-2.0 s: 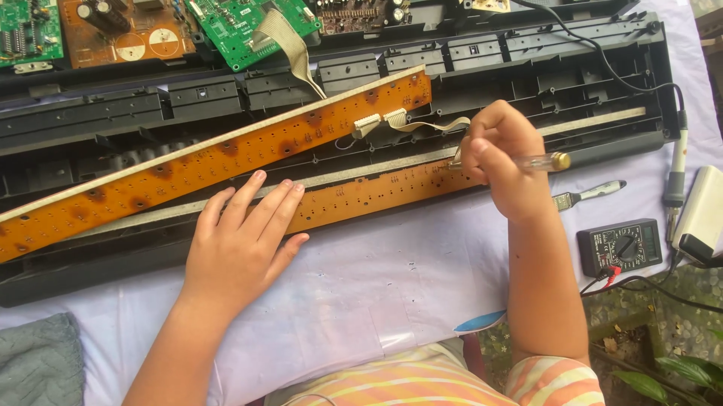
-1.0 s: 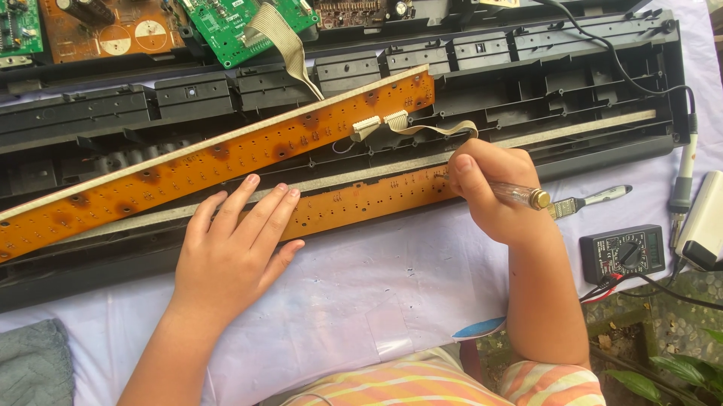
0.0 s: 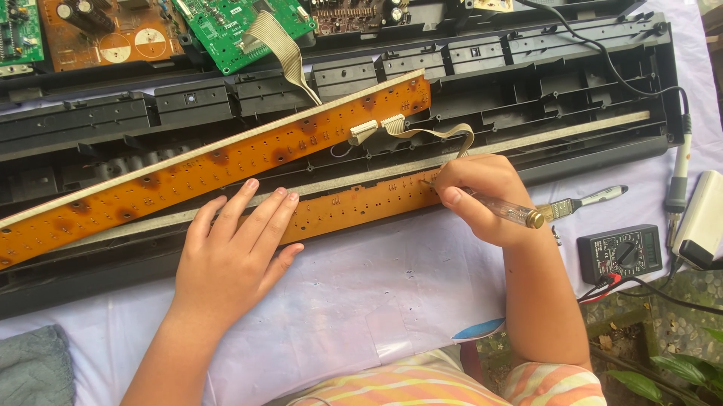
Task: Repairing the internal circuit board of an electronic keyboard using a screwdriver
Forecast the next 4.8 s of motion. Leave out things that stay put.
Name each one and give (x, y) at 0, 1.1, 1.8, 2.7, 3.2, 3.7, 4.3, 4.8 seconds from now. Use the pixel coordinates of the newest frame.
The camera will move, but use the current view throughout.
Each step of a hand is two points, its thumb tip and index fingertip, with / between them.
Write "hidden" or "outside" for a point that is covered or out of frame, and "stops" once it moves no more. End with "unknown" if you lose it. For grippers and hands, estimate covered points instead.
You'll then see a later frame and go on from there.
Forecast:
clear-handled tester screwdriver with brass cap: (486, 202) (473, 204) (463, 209) (454, 209) (454, 209) (471, 197) (456, 204) (467, 199)
right hand: (446, 188)/(452, 203) (434, 189)/(435, 209) (428, 195)/(425, 215) (423, 195)/(417, 212) (429, 200)/(417, 213) (448, 175)/(427, 197) (431, 185)/(417, 210) (441, 174)/(431, 202)

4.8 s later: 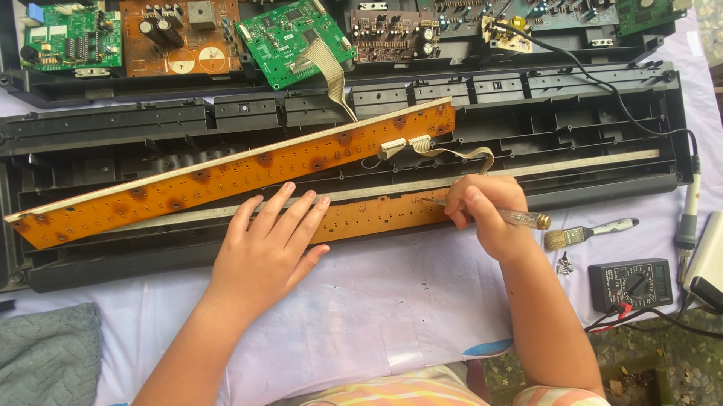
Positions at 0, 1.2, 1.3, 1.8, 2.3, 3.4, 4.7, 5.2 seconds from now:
clear-handled tester screwdriver with brass cap: (488, 213) (509, 195) (502, 198) (401, 246) (412, 228) (428, 222) (384, 225) (389, 222)
left hand: (327, 245)/(325, 199) (328, 243)/(326, 200) (324, 246)/(325, 205) (253, 224)/(269, 209) (270, 225)/(270, 212) stops
right hand: (465, 188)/(453, 215) (483, 189)/(507, 182) (475, 193)/(495, 187) (393, 252)/(379, 238) (395, 219)/(397, 222) (412, 209)/(413, 216) (370, 226)/(368, 221) (374, 227)/(371, 216)

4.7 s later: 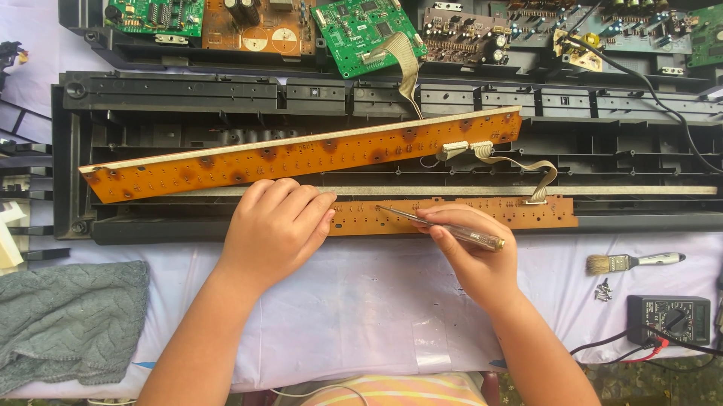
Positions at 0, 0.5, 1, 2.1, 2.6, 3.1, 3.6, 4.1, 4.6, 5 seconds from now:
clear-handled tester screwdriver with brass cap: (443, 227) (449, 225) (462, 225) (424, 230) (418, 228) (424, 226) (398, 224) stops
left hand: (333, 210)/(330, 200) (334, 212)/(329, 202) (332, 213)/(329, 201) (333, 212)/(329, 200) (335, 212)/(330, 201) (328, 211)/(329, 199) (338, 238)/(328, 197) stops
right hand: (428, 226)/(426, 220) (433, 227)/(431, 216) (450, 223)/(449, 217) (431, 229)/(418, 228) (424, 225)/(412, 225) (426, 226)/(418, 224) (396, 230)/(396, 220) (405, 216)/(401, 214) (392, 227)/(394, 224) (401, 222)/(400, 219)

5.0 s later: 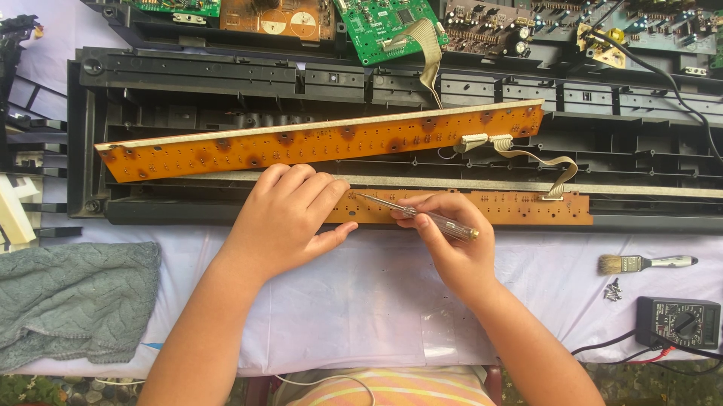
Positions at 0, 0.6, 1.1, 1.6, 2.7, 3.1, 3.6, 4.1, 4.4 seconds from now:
right hand: (418, 212)/(417, 209) (409, 217)/(411, 216) (408, 218)/(410, 216) (407, 219)/(410, 216) (405, 222)/(408, 223) (418, 219)/(421, 222) (401, 224)/(404, 223) (414, 220)/(417, 221) (407, 223)/(411, 223)

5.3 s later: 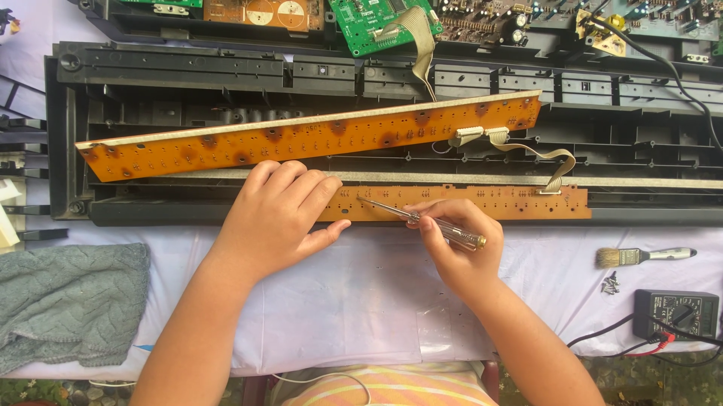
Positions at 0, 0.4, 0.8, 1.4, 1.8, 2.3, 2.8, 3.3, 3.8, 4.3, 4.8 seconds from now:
clear-handled tester screwdriver with brass cap: (424, 221) (452, 218) (458, 222) (508, 218) (513, 218) (548, 220) (566, 216) (602, 213) (602, 217) (572, 210) (610, 207)
right hand: (419, 215)/(424, 218) (446, 209)/(450, 213) (455, 214)/(459, 220) (512, 201)/(510, 212) (516, 199)/(515, 213) (557, 202)/(549, 209) (577, 198)/(567, 204) (608, 197)/(599, 203) (615, 197)/(598, 205) (585, 190)/(564, 199) (627, 186)/(612, 201)

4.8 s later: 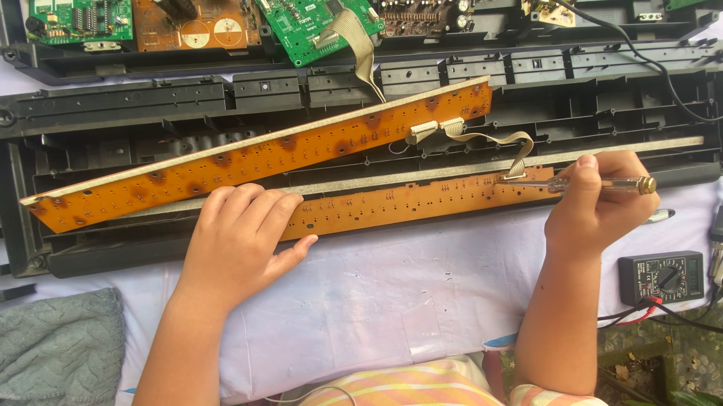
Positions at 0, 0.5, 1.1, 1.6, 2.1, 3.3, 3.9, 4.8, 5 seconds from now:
clear-handled tester screwdriver with brass cap: (574, 184) (518, 191) (569, 166) (586, 168) (544, 161) (553, 171) (526, 182) (588, 173) (590, 175)
right hand: (587, 161)/(575, 177) (527, 168)/(510, 182) (573, 146)/(558, 166) (595, 143)/(571, 163) (539, 146)/(533, 161) (554, 155)/(551, 156) (523, 169)/(517, 174) (575, 157)/(568, 164) (579, 157)/(573, 163)

